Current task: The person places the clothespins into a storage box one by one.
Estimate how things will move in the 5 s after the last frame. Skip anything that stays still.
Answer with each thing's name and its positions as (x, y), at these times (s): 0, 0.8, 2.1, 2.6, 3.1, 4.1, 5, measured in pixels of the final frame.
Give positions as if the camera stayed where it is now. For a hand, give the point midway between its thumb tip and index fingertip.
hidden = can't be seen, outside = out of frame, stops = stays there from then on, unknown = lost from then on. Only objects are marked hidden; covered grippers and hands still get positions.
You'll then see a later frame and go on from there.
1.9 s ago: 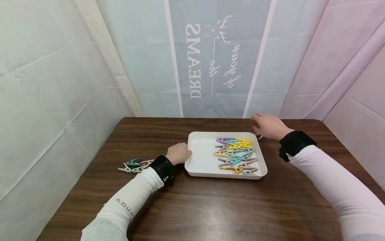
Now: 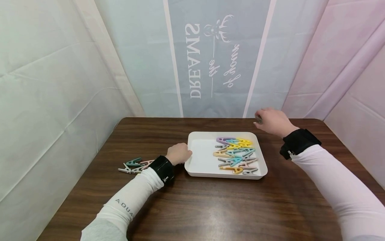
gray-brown clothespin: (258, 120) (223, 153) (225, 169) stops
left hand: (191, 156) (190, 156) (190, 156) (190, 156) (190, 156) (160, 158) (170, 168)
right hand: (261, 123) (225, 160) (225, 159) (264, 150) stops

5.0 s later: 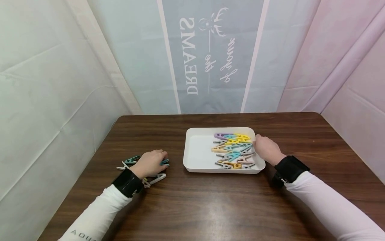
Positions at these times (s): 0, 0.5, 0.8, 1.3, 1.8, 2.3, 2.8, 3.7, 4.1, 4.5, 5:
light blue clothespin: (164, 161) (175, 144) (192, 138) hidden hidden hidden (211, 140) stops
pink clothespin: (146, 160) (146, 160) (146, 160) (146, 160) (146, 160) (146, 160) (146, 160) (146, 160) (148, 159) (148, 159) (154, 148)
left hand: (168, 166) (179, 147) (195, 140) (212, 139) (219, 138) (218, 137) (207, 129) (148, 159) (147, 163) (146, 163) (152, 152)

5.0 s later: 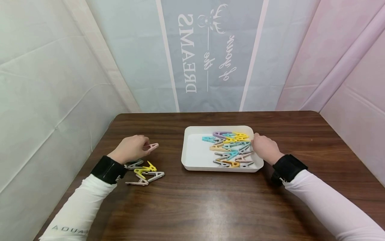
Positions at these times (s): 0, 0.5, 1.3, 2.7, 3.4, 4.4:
pink clothespin: (152, 147) (179, 136) (203, 131) (209, 134) (203, 136) (203, 136)
left hand: (149, 151) (178, 138) (203, 132) (208, 136) (169, 132) (135, 160)

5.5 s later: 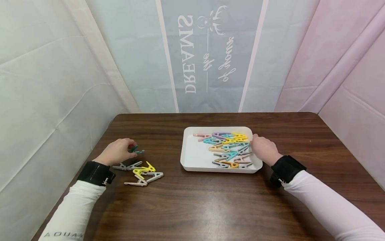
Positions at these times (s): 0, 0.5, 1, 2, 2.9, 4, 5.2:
dark green clothespin: (136, 150) (164, 137) (193, 140) (212, 148) (210, 148) (206, 148) (206, 148)
left hand: (138, 153) (167, 139) (196, 141) (210, 146) (210, 146) (134, 163) (113, 172)

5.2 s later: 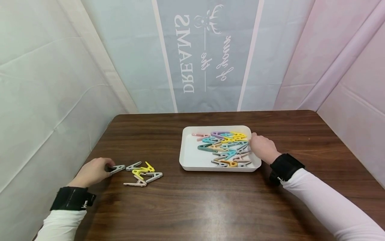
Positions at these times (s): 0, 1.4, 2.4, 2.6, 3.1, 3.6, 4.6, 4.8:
light gray clothespin: (117, 169) (184, 142) (209, 154) (211, 154) (211, 156) stops
left hand: (113, 173) (182, 145) (206, 156) (208, 156) (209, 159) (180, 141) (136, 164) (138, 165)

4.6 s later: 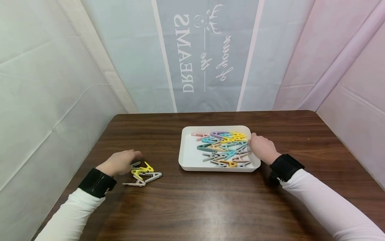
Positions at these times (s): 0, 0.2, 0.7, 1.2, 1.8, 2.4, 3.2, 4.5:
gray clothespin: (135, 165) (135, 164) (136, 164) (136, 163) (135, 158) (149, 146) hidden (208, 161)
left hand: (136, 163) (138, 165) (139, 167) (139, 168) (138, 163) (153, 150) (201, 154) (208, 162)

